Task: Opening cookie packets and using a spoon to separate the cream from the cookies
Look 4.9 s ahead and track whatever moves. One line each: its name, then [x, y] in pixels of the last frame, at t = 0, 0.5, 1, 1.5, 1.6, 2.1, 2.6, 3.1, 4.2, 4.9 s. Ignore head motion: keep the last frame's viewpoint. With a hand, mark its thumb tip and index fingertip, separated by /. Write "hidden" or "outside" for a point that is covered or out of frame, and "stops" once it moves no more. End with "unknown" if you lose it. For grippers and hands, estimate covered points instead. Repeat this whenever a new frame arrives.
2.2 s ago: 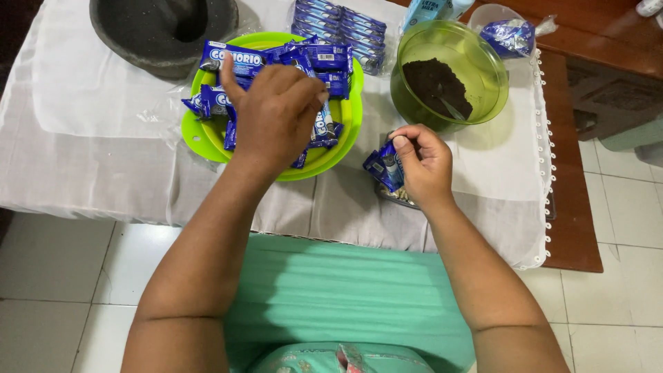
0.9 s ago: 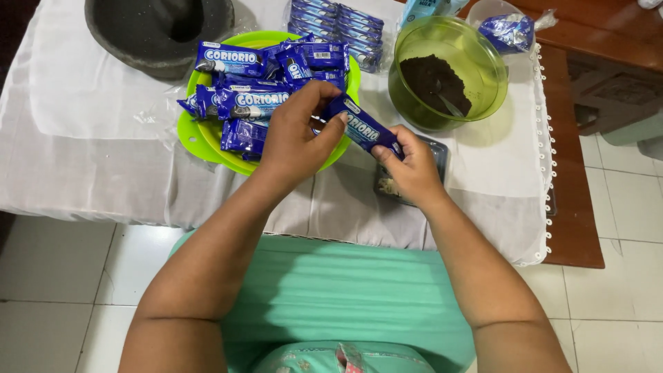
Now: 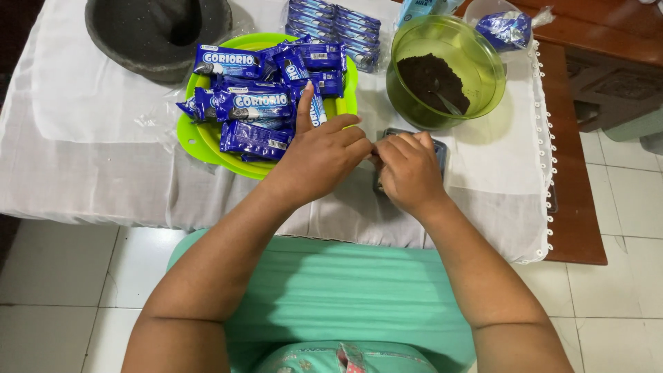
lime green bowl of cookie packets: [270, 107] [270, 107] [270, 107] [270, 107] [270, 107] [270, 107] [283, 106] [318, 115] stops
blue Goriorio cookie packet: [391, 137] [408, 142] [408, 137] [328, 90] [328, 96] [332, 97] [332, 97] [332, 97] hidden hidden
left hand: [367, 144]/[362, 144] [339, 108]/[336, 115] [328, 103]/[329, 62] [247, 60]/[215, 35] [242, 61]/[210, 46] [259, 76]/[227, 52] [205, 56]/[212, 83] [254, 54]/[252, 85] [317, 100]/[301, 68] [319, 115]/[318, 104]
right hand: [385, 152]/[374, 153] [415, 133]/[405, 138] [413, 127]/[414, 112] [327, 81]/[334, 53] [326, 70]/[336, 49] [305, 104]/[330, 56] [361, 98]/[363, 83] [393, 115]/[391, 105] [346, 143]/[343, 109] [352, 123]/[358, 98]

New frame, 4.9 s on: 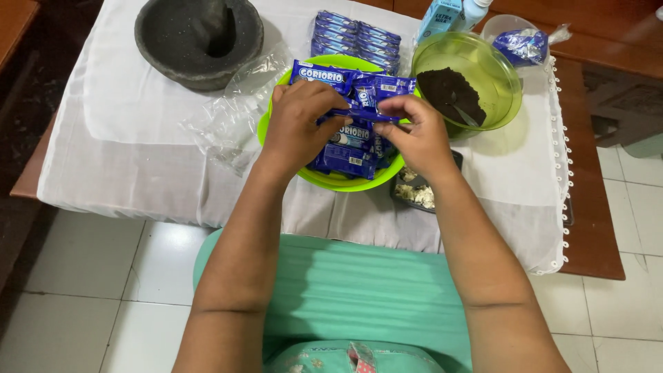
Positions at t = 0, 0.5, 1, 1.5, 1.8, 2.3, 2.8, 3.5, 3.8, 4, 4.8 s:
blue Goriorio cookie packet: [360, 113] [357, 100] [360, 99] [369, 102] stops
clear plastic bag: [230, 112] [230, 112] [230, 112] [230, 112] [234, 118] [150, 70] [223, 46] [238, 67] [227, 79] [247, 78] [231, 96]
left hand: [347, 122]/[347, 111] [327, 84]/[330, 95] [336, 103]/[339, 90] [220, 107]/[177, 74] [202, 125]/[207, 125] [175, 61]/[179, 61] [218, 51]/[194, 45] [228, 81]/[234, 78] [225, 88]/[230, 80] [262, 95]/[265, 92] [229, 76]/[231, 77]
right hand: [376, 129]/[383, 106] [378, 120]/[378, 127] [376, 108]/[379, 78] [371, 76]/[372, 67] [364, 77]/[373, 60] outside [305, 42]/[324, 35] [281, 86]/[267, 77] [276, 82]/[274, 85] [294, 70]/[286, 55] [265, 106]/[262, 84]

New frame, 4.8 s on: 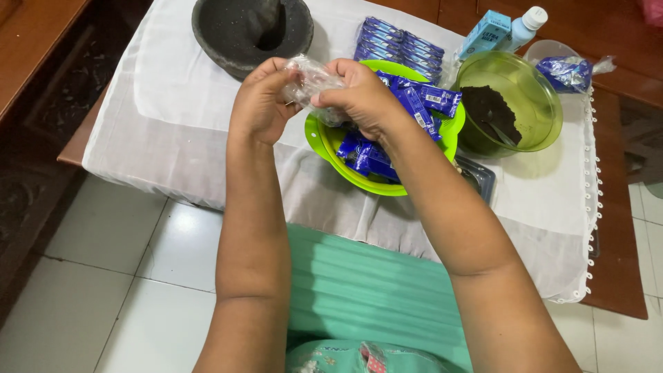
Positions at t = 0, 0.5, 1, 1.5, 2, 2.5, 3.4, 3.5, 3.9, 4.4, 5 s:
clear plastic bag: [314, 86] [315, 83] [305, 78] [309, 84] [312, 63] [306, 74] [545, 159] [534, 167] [532, 165] [532, 163] [532, 169]
left hand: [289, 70]/[290, 70] [296, 84]/[283, 61] [290, 82]/[266, 45] [284, 89]/[309, 80] [292, 93]/[308, 57] [279, 85]/[295, 64] [418, 129]/[428, 100] [412, 127]/[420, 101] [398, 120]/[402, 97] [395, 116]/[398, 96] [383, 112]/[386, 92]
right hand: [318, 102]/[318, 81] [332, 81]/[337, 42] [334, 82]/[332, 49] [327, 90]/[320, 91] [331, 87]/[316, 57] [330, 85]/[333, 84] [563, 180]/[555, 173] [549, 189]/[540, 179] [531, 185]/[527, 183] [542, 187]/[534, 182] [555, 179]/[553, 174]

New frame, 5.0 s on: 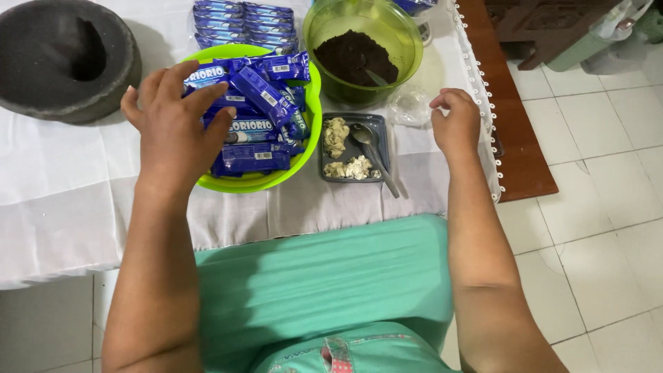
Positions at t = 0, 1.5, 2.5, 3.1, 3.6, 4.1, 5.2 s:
blue Goriorio cookie packet: [263, 94] [265, 106] [197, 120] [212, 113] [220, 108] [194, 108] [218, 219]
left hand: [229, 113]/[222, 90] [246, 100]/[257, 101] [137, 69]/[146, 74] [165, 91]/[170, 91] [170, 95]/[175, 82] [146, 70]/[117, 47] [255, 103]/[260, 99]
right hand: [438, 114]/[434, 110] [274, 104]/[264, 94] [265, 143]/[248, 141] [304, 91]/[305, 91] [321, 84]/[321, 87] [286, 128]/[292, 104] [269, 98]/[268, 92]

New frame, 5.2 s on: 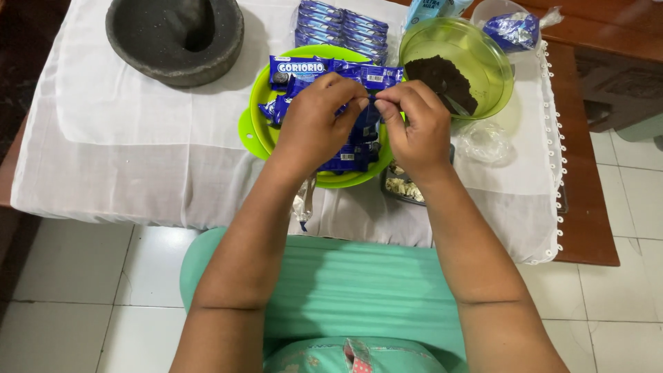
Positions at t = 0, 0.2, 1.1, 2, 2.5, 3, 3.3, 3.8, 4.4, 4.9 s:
blue Goriorio cookie packet: [304, 199] [308, 202] [315, 201] [293, 178] [277, 185] [307, 195] [364, 196] [453, 196] hidden hidden
blue Goriorio cookie packet: [368, 117] [369, 120] [354, 121] [321, 106] [316, 108] [350, 104] [385, 96] [466, 108] [529, 121] [482, 137]
left hand: [361, 102]/[369, 99] [364, 105]/[372, 103] [338, 96]/[341, 93] [279, 83]/[279, 84] [272, 84]/[275, 77] [354, 84]/[365, 69] [403, 78]/[412, 66] [476, 106]/[471, 89] [469, 156]/[475, 153] [467, 157]/[464, 158]
right hand: [376, 100]/[375, 94] [376, 102]/[374, 99] [365, 125]/[360, 117] [391, 116]/[393, 114] [394, 102]/[396, 100] [374, 135]/[377, 133] [397, 144]/[404, 136] [459, 139]/[476, 113] [550, 113]/[538, 118] [492, 142]/[492, 136]

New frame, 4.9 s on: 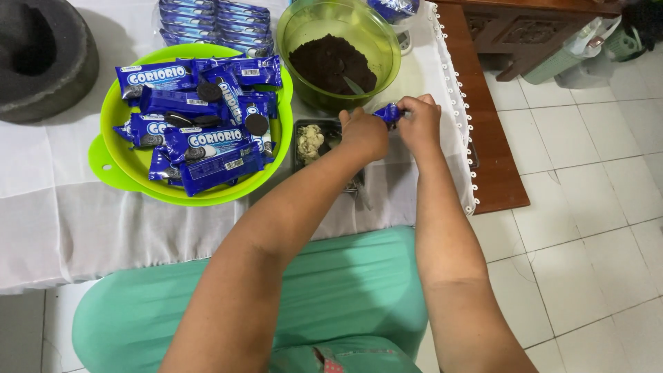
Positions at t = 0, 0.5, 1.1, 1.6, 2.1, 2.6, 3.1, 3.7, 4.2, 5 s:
clear plastic bag: [394, 116] [390, 116] [386, 109] [399, 121] [395, 115] [395, 116] [391, 113] [394, 115] [370, 136] [370, 136]
blue Goriorio cookie packet: [388, 114] [386, 115] [388, 115] [391, 116] [391, 114] [390, 116] [384, 111] [387, 113] [373, 132] [373, 132]
blue Goriorio cookie packet: [179, 102] [179, 102] [179, 102] [179, 102] [179, 102] [179, 102] [179, 102] [179, 102] [179, 102] [235, 125]
left hand: [376, 137]/[374, 138] [380, 137]/[378, 135] [376, 131]/[378, 132] [378, 132]/[375, 131] [377, 136]/[376, 133] [378, 126]/[379, 124] [376, 125]/[375, 130] [371, 125]/[373, 130] [263, 122]/[257, 100] [201, 139]/[197, 126]
right hand: [399, 117]/[397, 112] [403, 107]/[396, 114] [392, 111]/[391, 115] [388, 137]/[401, 118] [388, 125]/[395, 112] [413, 103]/[407, 103] [388, 120]/[396, 107] [390, 130]/[404, 105] [347, 121]/[352, 108] [267, 130]/[266, 119]

